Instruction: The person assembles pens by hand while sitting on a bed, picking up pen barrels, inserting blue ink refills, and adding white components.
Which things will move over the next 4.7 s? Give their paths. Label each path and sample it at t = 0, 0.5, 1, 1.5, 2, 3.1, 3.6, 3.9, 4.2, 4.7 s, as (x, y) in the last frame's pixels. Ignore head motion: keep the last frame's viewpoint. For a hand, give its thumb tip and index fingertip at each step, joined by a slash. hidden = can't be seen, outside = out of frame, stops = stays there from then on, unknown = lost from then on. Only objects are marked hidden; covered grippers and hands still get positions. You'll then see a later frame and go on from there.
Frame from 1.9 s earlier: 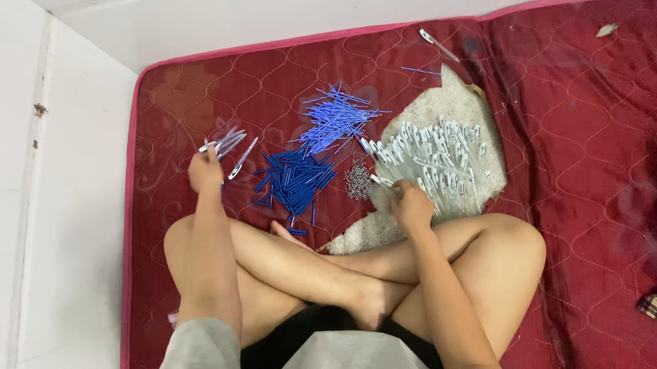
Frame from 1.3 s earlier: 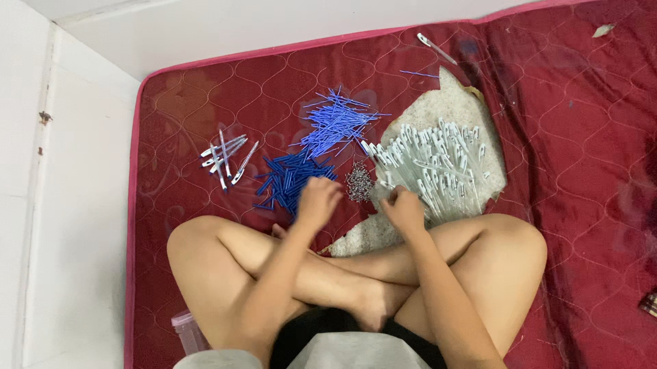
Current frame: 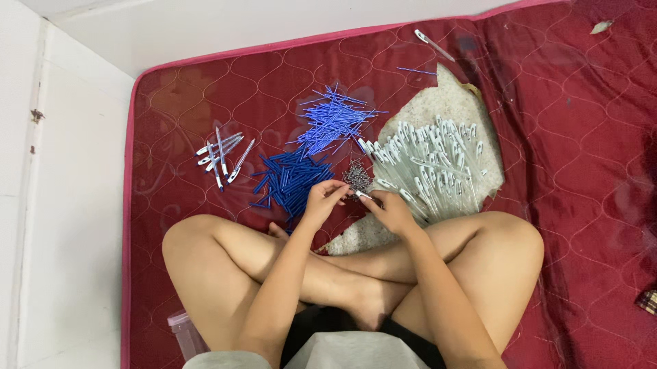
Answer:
clear pen barrel with white clip: (372, 202) (370, 199) (377, 191) (380, 190) (378, 191) (369, 206) (376, 200) (375, 205) stops
thin blue ink refill: hidden hidden hidden hidden (327, 148) (347, 200) (349, 188) (348, 197) stops
left hand: (350, 186)/(350, 184) (355, 186)/(353, 182) (365, 181)/(366, 174) (329, 153)/(326, 150) (332, 151)/(329, 149) (354, 202)/(351, 188) (324, 211)/(309, 210) (322, 213)/(317, 209) (328, 205)/(325, 202) (328, 203)/(326, 200)
right hand: (361, 198)/(365, 203) (360, 196)/(361, 195) (369, 188)/(367, 186) (371, 187)/(369, 183) (371, 189)/(370, 186) (360, 206)/(351, 194) (368, 200)/(357, 188) (367, 205)/(356, 195) stops

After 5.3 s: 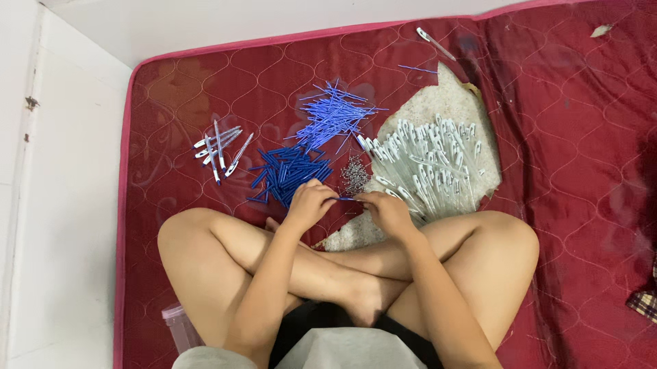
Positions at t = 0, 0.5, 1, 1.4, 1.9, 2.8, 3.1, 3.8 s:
dark blue pen plunger: (340, 199) (350, 203) (354, 204) hidden hidden hidden hidden hidden
left hand: (335, 201)/(338, 198) (350, 202)/(348, 208) (354, 202)/(353, 216) (351, 199)/(354, 202) (346, 194)/(347, 198) (348, 194)/(344, 206) (346, 193)/(350, 196) (346, 188)/(342, 208)
right hand: (366, 204)/(355, 197) (358, 205)/(356, 198) (363, 206)/(359, 197) (363, 203)/(362, 186) (362, 199)/(367, 195) stops

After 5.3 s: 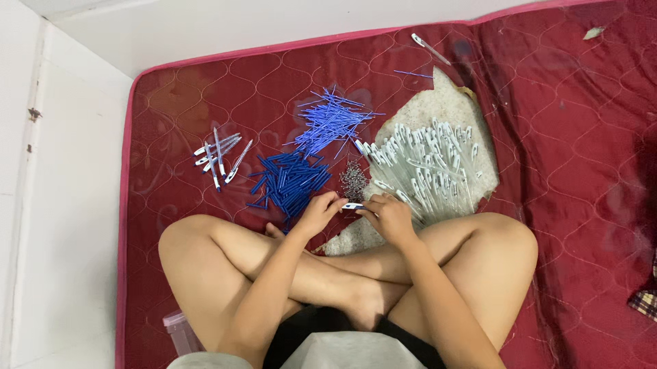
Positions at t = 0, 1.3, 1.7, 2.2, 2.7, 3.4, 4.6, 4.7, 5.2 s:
clear pen barrel with white clip: (362, 208) (365, 203) (365, 204) (364, 204) (364, 205) (364, 205) (364, 206) (365, 206) (269, 141)
left hand: (347, 200)/(342, 209) (343, 198)/(345, 200) (344, 204)/(345, 201) (346, 202)/(345, 202) (343, 194)/(341, 213) (343, 196)/(340, 215) (343, 199)/(344, 209) (343, 198)/(345, 208) (251, 155)/(256, 158)
right hand: (358, 212)/(361, 207) (362, 207)/(365, 203) (361, 209)/(365, 206) (362, 209)/(365, 205) (360, 209)/(364, 205) (361, 209)/(364, 204) (360, 210)/(364, 206) (360, 209)/(365, 205) (371, 205)/(383, 178)

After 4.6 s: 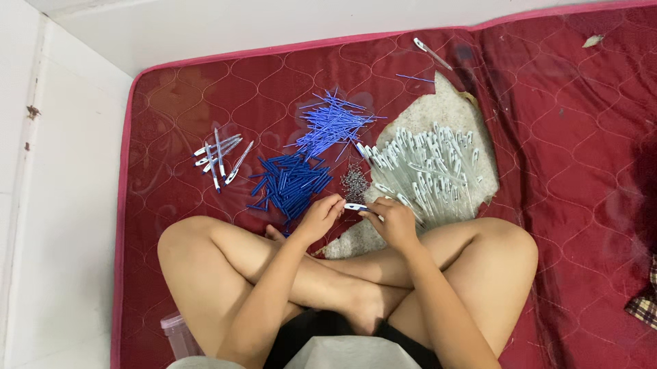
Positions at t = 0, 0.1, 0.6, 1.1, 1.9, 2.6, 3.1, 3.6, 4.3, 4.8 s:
clear pen barrel with white clip: (365, 209) (366, 209) (270, 142) (214, 148) (218, 167) stops
clear pen barrel with white clip: hidden hidden hidden (394, 205) (371, 215) (374, 202) (383, 196) (381, 195) (372, 217) (377, 211)
thin blue ink refill: hidden hidden hidden hidden hidden hidden (336, 180) (345, 195) (347, 213) (351, 206)
left hand: (344, 202)/(345, 212) (344, 201)/(345, 211) (252, 156)/(257, 159) (232, 153)/(219, 151) (354, 217)/(352, 215) (339, 162)/(329, 155) (322, 186)/(320, 185) (327, 199)/(324, 198) (341, 209)/(338, 207) (308, 174)/(307, 173)
right hand: (361, 213)/(364, 209) (361, 212)/(365, 208) (371, 207)/(384, 181) (391, 205)/(395, 203) (359, 221)/(358, 212) (367, 195)/(359, 189) (372, 192)/(371, 183) (372, 194)/(368, 184) (359, 217)/(350, 211) (366, 210)/(358, 203)

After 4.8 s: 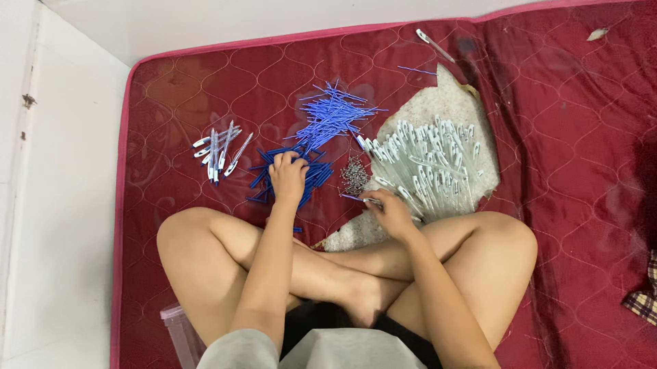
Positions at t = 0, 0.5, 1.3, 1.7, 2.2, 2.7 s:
dark blue pen plunger: hidden (301, 170) (339, 194) (352, 202) (350, 208) (353, 197)
left hand: (308, 166)/(306, 164) (315, 171)/(312, 168) (342, 200)/(339, 193) (350, 204)/(350, 202) (355, 197)/(361, 186) (351, 195)/(354, 196)
right hand: (366, 202)/(358, 195) (370, 195)/(363, 188) (366, 198)/(358, 193) (361, 204)/(354, 202) (353, 213)/(352, 203) (361, 202)/(364, 195)

